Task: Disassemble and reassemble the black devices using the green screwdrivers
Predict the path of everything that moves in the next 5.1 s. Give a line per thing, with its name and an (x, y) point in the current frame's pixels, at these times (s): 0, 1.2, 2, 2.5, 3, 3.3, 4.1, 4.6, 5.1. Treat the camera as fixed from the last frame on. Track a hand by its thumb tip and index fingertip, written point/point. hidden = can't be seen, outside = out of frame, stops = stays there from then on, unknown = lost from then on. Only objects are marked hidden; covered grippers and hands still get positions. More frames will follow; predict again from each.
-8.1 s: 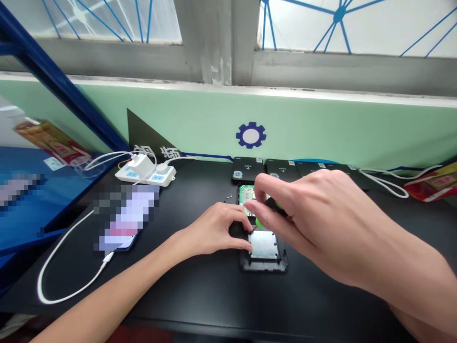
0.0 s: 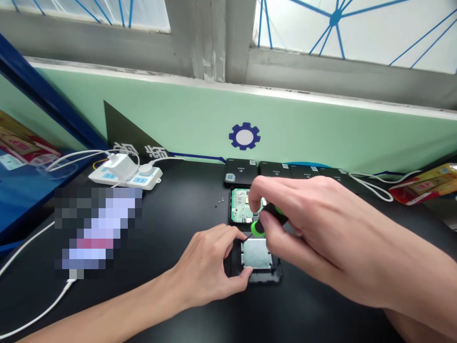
lime green and black screwdriver: (264, 219) (262, 220) (264, 220) (264, 227) (259, 228) (258, 227) (309, 202) (313, 192) (305, 192)
left hand: (241, 267)/(239, 253) (243, 266)/(238, 254) (242, 267)/(241, 249) (241, 266)/(237, 255) (240, 266)/(234, 256) (242, 268)/(236, 255) (217, 208)/(215, 205) (230, 211)/(228, 210) (230, 217)/(230, 214)
right hand: (258, 220)/(283, 232) (252, 222)/(278, 230) (253, 228)/(280, 235) (256, 235)/(282, 243) (257, 243)/(278, 249) (251, 233)/(278, 243) (314, 199)/(316, 202) (334, 188)/(320, 188) (330, 189)/(316, 187)

